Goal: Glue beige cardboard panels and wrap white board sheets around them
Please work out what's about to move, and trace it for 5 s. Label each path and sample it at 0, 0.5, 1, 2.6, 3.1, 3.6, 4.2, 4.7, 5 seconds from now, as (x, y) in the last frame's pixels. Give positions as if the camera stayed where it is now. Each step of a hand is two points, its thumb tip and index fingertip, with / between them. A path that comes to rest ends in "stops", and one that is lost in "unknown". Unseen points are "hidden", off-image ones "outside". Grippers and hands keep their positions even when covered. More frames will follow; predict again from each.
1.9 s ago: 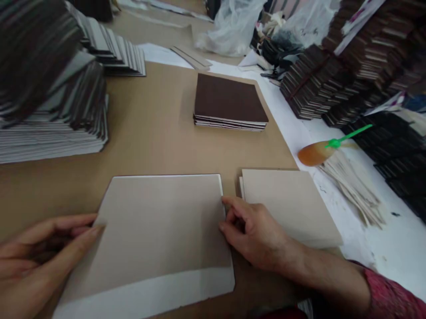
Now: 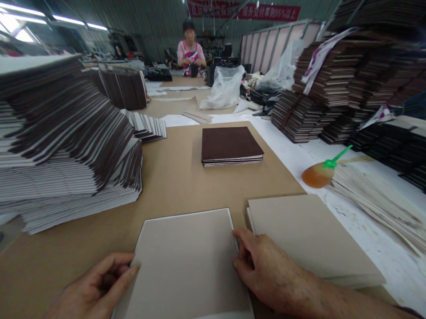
amber glue bottle with green nozzle: (319, 175) (319, 175) (319, 175) (319, 176) (288, 186) (232, 206) (167, 213) (151, 208) (144, 209)
right hand: (240, 258)/(231, 243) (240, 256)/(231, 241) (244, 267)/(231, 275) (315, 182)/(326, 170) unknown

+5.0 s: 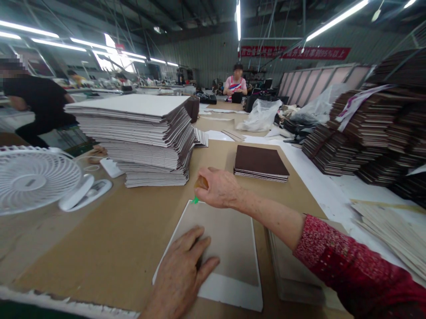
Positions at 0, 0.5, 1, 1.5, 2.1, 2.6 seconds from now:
amber glue bottle with green nozzle: (202, 186) (202, 186) (202, 186) (203, 186) (232, 188) (260, 193)
right hand: (200, 188)/(201, 180) (200, 186)/(201, 180) (199, 186)/(201, 181) (201, 187)/(202, 180) (232, 188)/(229, 182) (259, 192)/(258, 188)

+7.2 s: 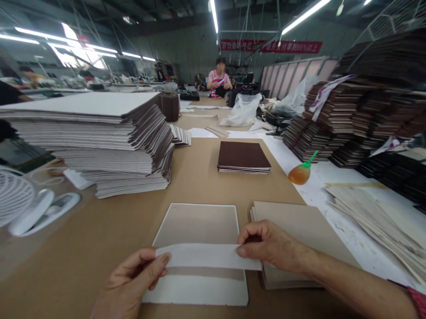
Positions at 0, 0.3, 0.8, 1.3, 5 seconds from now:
white paper strip: (208, 256) (202, 235) (202, 218) (204, 215) (197, 214)
left hand: (166, 255)/(161, 262) (164, 237)/(162, 244) (167, 210)/(165, 221) (174, 206)/(166, 206) unknown
right hand: (238, 252)/(240, 252) (235, 227)/(236, 228) (227, 208)/(229, 208) (227, 206)/(231, 204) (239, 211)/(227, 215)

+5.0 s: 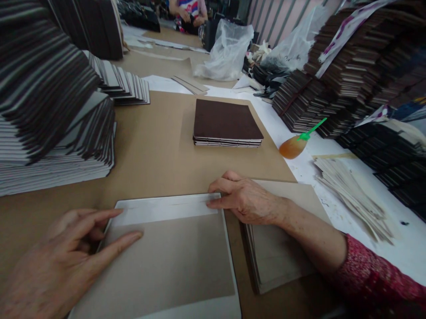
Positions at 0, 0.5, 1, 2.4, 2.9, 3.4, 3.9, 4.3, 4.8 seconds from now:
beige cardboard panel: (166, 252) (166, 252) (166, 252) (166, 252) (168, 253) (172, 268) (201, 200) (232, 121) (229, 119)
white board sheet: (165, 261) (165, 261) (165, 261) (165, 261) (168, 266) (172, 272) (202, 211) (232, 126) (229, 124)
white paper strip: (166, 209) (168, 209) (171, 208) (171, 208) (169, 209) (170, 223) (195, 144) (230, 96) (227, 102)
right hand: (227, 203)/(211, 210) (229, 202)/(210, 209) (230, 190)/(208, 193) (247, 222)/(231, 218) (242, 262)/(228, 238) (239, 279)/(218, 233) (274, 179)/(263, 159) (263, 108)/(262, 109) (254, 111)/(255, 111)

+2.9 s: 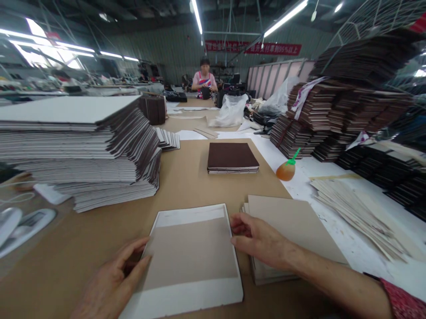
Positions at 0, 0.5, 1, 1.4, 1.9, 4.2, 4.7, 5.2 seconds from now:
beige cardboard panel: (189, 245) (193, 238) (209, 200) (231, 156) stops
white board sheet: (188, 256) (192, 242) (210, 207) (232, 159) stops
white paper strip: (190, 215) (192, 214) (206, 170) (229, 141) (229, 144) stops
right hand: (235, 241)/(227, 228) (231, 245)/(220, 223) (247, 185)/(245, 176) (252, 146)/(252, 146) (249, 147)/(251, 147) (314, 216)/(301, 204) (274, 182)/(274, 169) unknown

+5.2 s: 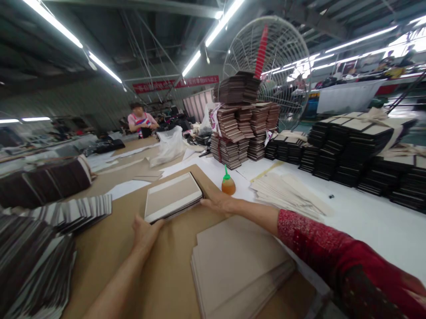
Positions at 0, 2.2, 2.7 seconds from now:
beige cardboard panel: (238, 257) (237, 271) (239, 269)
left hand: (159, 213)/(147, 208) outside/(202, 318) outside/(214, 317)

